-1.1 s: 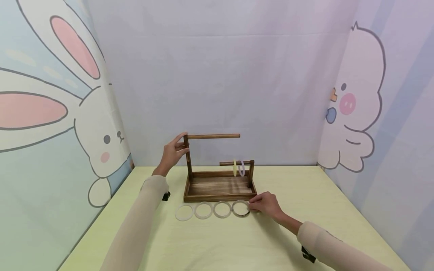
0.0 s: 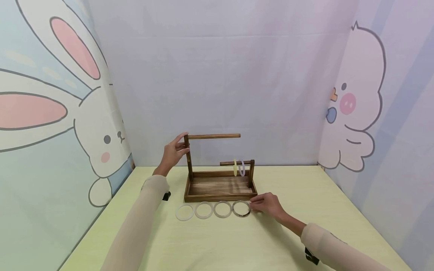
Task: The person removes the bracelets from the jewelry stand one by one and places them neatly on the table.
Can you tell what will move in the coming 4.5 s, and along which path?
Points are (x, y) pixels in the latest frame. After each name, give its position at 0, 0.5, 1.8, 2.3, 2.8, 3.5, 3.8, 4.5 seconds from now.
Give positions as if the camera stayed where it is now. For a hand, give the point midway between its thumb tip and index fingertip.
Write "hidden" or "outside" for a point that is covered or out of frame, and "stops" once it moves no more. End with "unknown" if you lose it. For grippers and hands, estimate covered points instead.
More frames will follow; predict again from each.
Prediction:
right hand: (251, 207) (251, 205) (238, 182) (237, 178) stops

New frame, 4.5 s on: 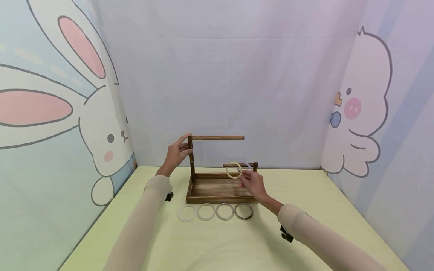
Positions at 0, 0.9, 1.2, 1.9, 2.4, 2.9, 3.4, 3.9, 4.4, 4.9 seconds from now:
yellow bangle: (234, 170) (228, 170) (226, 170) (221, 174) (217, 181) (215, 190) (212, 199) (209, 209) (203, 223) (199, 227)
right hand: (239, 177) (233, 176) (231, 177) (227, 180) (224, 186) (221, 195) (219, 205) (216, 214) (210, 225) (207, 228)

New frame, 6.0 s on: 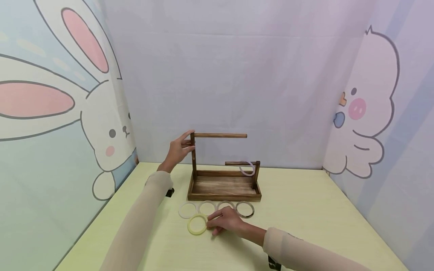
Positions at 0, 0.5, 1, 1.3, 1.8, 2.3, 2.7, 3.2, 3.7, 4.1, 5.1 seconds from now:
right hand: (206, 226) (206, 227) (206, 227) (208, 226) (219, 215) (243, 193) (253, 184) (250, 180) (249, 178) (248, 177) (246, 174)

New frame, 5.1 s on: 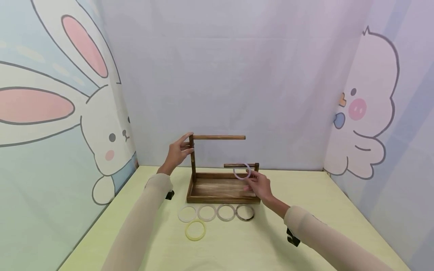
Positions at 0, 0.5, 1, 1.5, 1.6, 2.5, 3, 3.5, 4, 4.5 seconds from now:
lavender bangle: (241, 171) (237, 171) (234, 171) (230, 171) (229, 171) (223, 174) (221, 184) (220, 195) (219, 210) (217, 222)
right hand: (245, 177) (241, 177) (237, 178) (233, 178) (232, 177) (227, 180) (226, 189) (225, 201) (225, 215) (223, 226)

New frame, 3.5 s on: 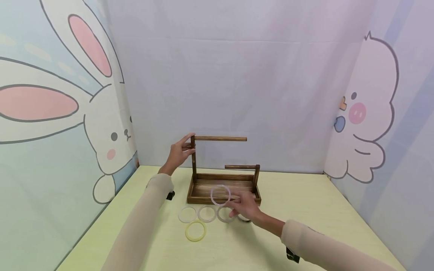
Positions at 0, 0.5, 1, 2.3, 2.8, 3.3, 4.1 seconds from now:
lavender bangle: (220, 196) (219, 211) (217, 222) (217, 229) stops
right hand: (225, 202) (225, 216) (223, 226) (224, 229) (224, 229) (224, 230) (235, 219)

